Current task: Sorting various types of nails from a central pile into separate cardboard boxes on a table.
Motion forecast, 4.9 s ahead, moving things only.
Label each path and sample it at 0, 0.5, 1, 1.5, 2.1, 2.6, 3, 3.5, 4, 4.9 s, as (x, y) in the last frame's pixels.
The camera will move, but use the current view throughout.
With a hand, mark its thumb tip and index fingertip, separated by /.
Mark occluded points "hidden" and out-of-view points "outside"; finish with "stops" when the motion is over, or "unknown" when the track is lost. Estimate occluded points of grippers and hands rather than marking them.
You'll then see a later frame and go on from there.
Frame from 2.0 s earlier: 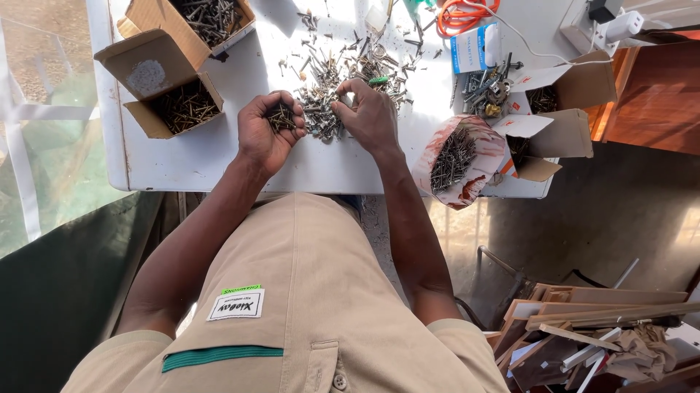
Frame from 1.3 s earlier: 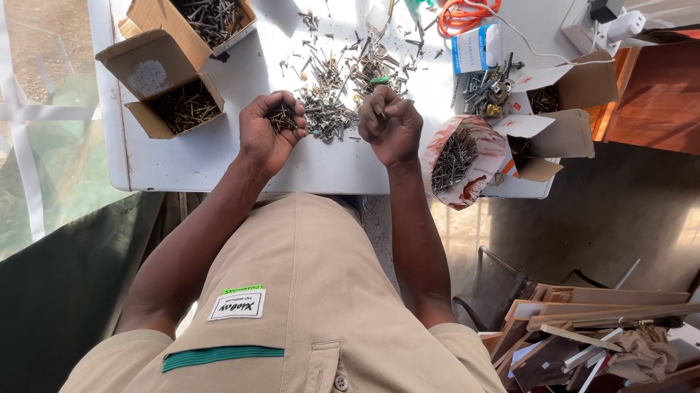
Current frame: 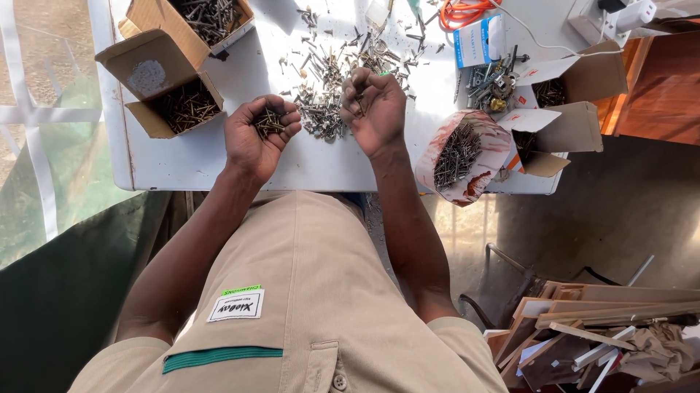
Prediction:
handful of brass-coloured nails: (269, 122) (278, 121) (247, 123) (269, 121) (267, 125) (272, 123) (272, 122) (278, 122) (278, 124) (266, 125)
small green plastic piece: (384, 73) (384, 73) (384, 73) (384, 73) (384, 73) (384, 73) (384, 73) (384, 73) (368, 79) (307, 75)
left hand: (264, 104)/(280, 103) (266, 93)/(281, 102) (235, 91)/(252, 112) (251, 93)/(278, 97) (257, 94)/(271, 109) (260, 93)/(277, 108) (261, 94)/(280, 100) (267, 94)/(291, 98) (274, 93)/(282, 113) (261, 93)/(270, 113)
right hand: (368, 79)/(356, 83) (299, 104)/(275, 107) (306, 111)/(308, 108) (284, 112)/(292, 98) (328, 76)/(329, 73) (344, 82)/(347, 81) (332, 80)/(334, 71) (312, 95)/(313, 93) (357, 84)/(372, 66) (371, 71)/(369, 66)

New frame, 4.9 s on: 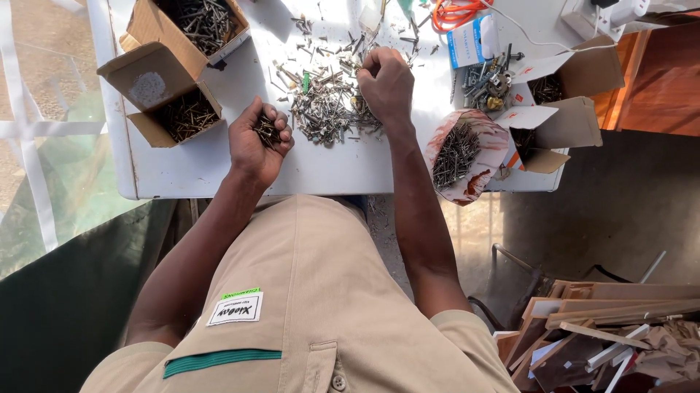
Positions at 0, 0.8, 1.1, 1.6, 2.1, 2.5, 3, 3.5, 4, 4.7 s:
handful of brass-coloured nails: (266, 130) (272, 129) (272, 130) (294, 122) (286, 123) (280, 126) stops
left hand: (260, 100)/(269, 119) (265, 99)/(275, 118) (266, 100)/(276, 119) (286, 96)/(313, 99) (276, 97)/(304, 99) (273, 94)/(290, 108) (270, 95)/(286, 110) stops
right hand: (368, 75)/(366, 70) (360, 73)/(365, 72) (370, 70)/(370, 70) (348, 82)/(351, 88) (350, 80)/(349, 85) (373, 122)/(377, 120) (360, 116)/(363, 107) (380, 90)/(385, 93) (378, 100)/(386, 106) (396, 97)/(399, 97)

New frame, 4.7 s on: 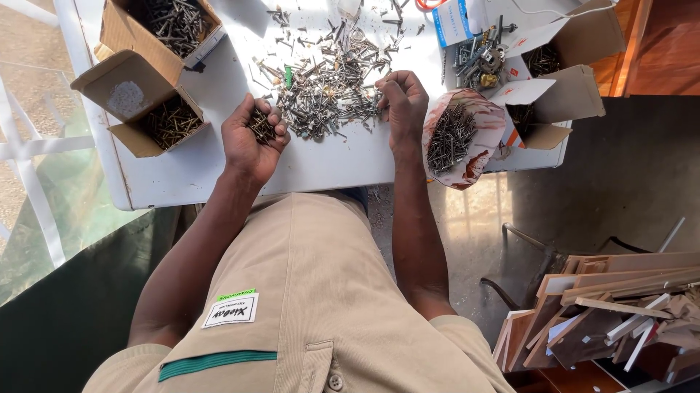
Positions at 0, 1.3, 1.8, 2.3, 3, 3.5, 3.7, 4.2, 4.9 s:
handful of brass-coloured nails: (261, 126) (278, 116) (145, 119) (161, 118) hidden hidden hidden hidden hidden
small green plastic piece: (288, 75) (288, 75) (288, 75) (288, 75) (288, 75) (288, 75) (290, 75) (259, 83) (254, 101)
left hand: (251, 96)/(263, 111) (261, 89)/(291, 71) (113, 105)/(136, 70) (107, 106)/(151, 89) (212, 119)/(220, 110) (280, 97)/(276, 90) (304, 84)/(289, 73) (273, 79)/(274, 88) (268, 97)/(265, 96)
right hand: (380, 85)/(383, 85) (330, 101)/(324, 100) (321, 106)/(316, 111) (321, 108)/(317, 112) (302, 129)/(310, 114) (353, 97)/(353, 90) (358, 109)/(358, 103) (338, 79)/(339, 74) (333, 74)/(331, 69)

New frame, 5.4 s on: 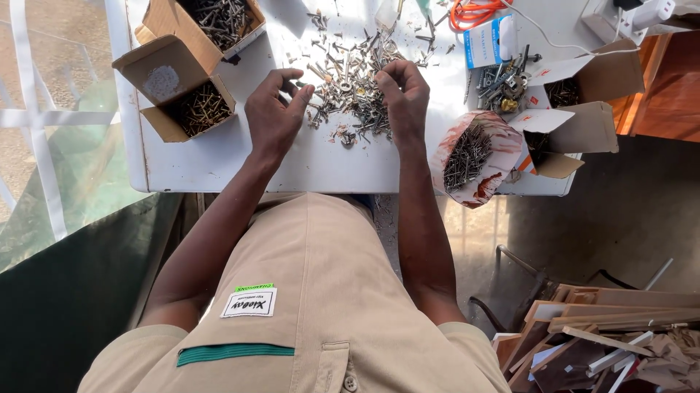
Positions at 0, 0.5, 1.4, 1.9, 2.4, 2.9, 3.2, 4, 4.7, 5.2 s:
handful of dark grey screws: hidden hidden hidden (427, 58) hidden hidden hidden (438, 48) (395, 96) (308, 103)
left hand: (311, 88)/(304, 77) (304, 68)/(320, 74) (328, 85)/(337, 72) (327, 100)/(332, 95) (306, 102)/(312, 97) (306, 103)/(313, 96) (303, 104)/(310, 97) (312, 111)/(315, 105) (333, 112)/(334, 105) (297, 75)/(324, 78)
right hand: (379, 76)/(382, 77) (406, 128)/(399, 120) (369, 51)/(372, 53) (435, 48)/(431, 50) (438, 19)/(446, 28) (415, 54)/(421, 61) (414, 55)/(414, 59) (439, 51)/(446, 44) (404, 79)/(387, 88) (317, 86)/(310, 95)

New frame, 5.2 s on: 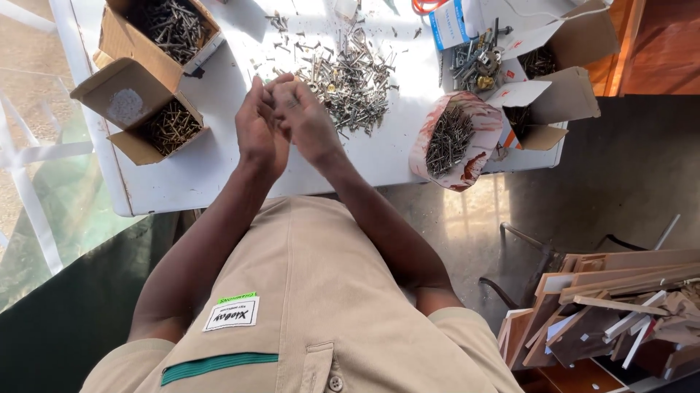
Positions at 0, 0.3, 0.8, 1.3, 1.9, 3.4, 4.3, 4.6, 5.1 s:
handful of dark grey screws: (275, 107) (266, 117) (272, 124) (274, 120) (276, 118) (254, 114) (269, 117) (274, 121) (270, 127)
left hand: (259, 80)/(287, 80) (250, 85)/(271, 91) (256, 92)/(276, 100) (264, 91)/(291, 93) (261, 93)/(287, 91) (242, 91)/(257, 84) (251, 97)/(275, 95) (262, 100)/(288, 93) (262, 103)/(287, 88)
right hand: (280, 89)/(276, 98) (273, 97)/(270, 84) (353, 69)/(355, 66) (353, 66)/(349, 67) (359, 62)/(363, 54) (324, 72)/(329, 67) (277, 137)/(278, 133) (274, 136)/(272, 104) (272, 134)/(273, 123)

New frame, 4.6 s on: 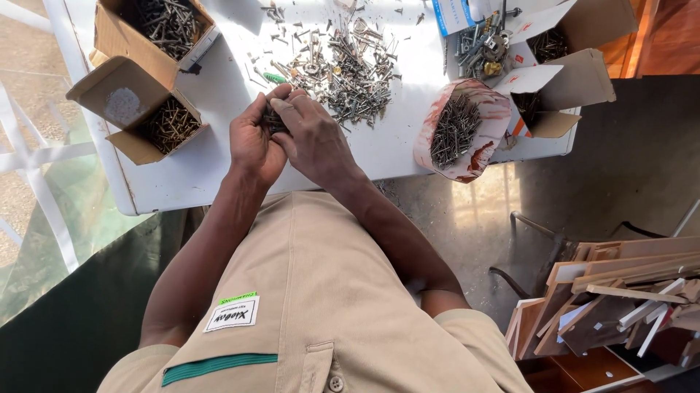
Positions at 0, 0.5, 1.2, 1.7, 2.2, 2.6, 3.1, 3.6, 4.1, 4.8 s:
handful of dark grey screws: (272, 117) (268, 123) (274, 119) (278, 120) (277, 121) (276, 123) (276, 122) (273, 122) (255, 127) (266, 130)
left hand: (259, 96)/(285, 88) (259, 99)/(284, 83) (262, 97)/(275, 110) (259, 93)/(279, 103) (264, 97)/(289, 89) (268, 100)/(292, 94) (264, 95)/(287, 105) (266, 95)/(278, 106) (249, 97)/(259, 114) (254, 100)/(275, 102)
right hand: (272, 133)/(269, 100) (270, 131)/(271, 119) (271, 131)/(272, 117) (284, 124)/(286, 120) (291, 117)/(289, 107) (295, 132)/(287, 130) (276, 132)/(281, 121) (392, 76)/(393, 80) (368, 64)/(373, 66) (354, 89)/(360, 85)

